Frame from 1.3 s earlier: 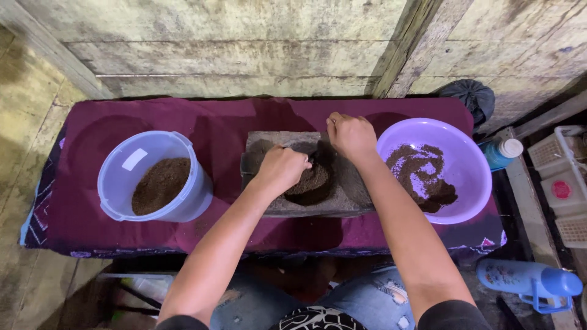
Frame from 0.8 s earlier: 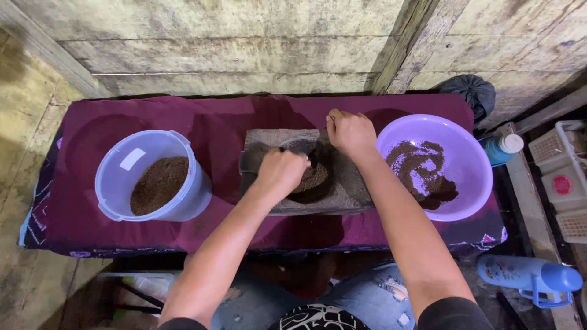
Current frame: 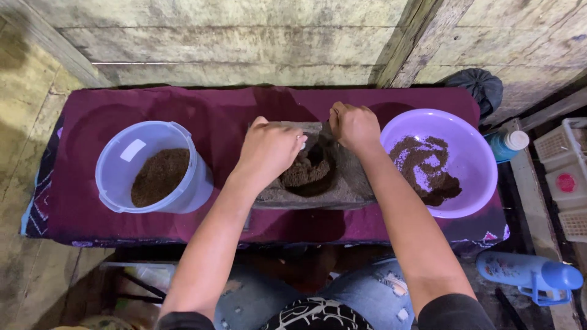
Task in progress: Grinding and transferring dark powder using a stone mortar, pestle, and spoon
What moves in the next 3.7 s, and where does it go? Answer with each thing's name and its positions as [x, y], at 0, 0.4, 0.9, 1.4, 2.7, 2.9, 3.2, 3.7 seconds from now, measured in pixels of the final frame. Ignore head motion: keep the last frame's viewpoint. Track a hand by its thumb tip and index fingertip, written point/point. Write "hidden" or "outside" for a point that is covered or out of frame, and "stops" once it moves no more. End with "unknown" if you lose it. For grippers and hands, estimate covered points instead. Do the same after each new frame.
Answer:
white plastic spoon: [302, 144] [287, 162] [296, 165] [298, 159] [300, 151] [317, 158] [310, 146] [326, 153]
left hand: [300, 136]/[294, 145] [293, 154]/[283, 162] [305, 162]/[300, 171] [305, 154]/[301, 164] [307, 133]/[298, 146] [325, 165]/[319, 177] [314, 152]/[304, 154] [328, 156]/[325, 166]

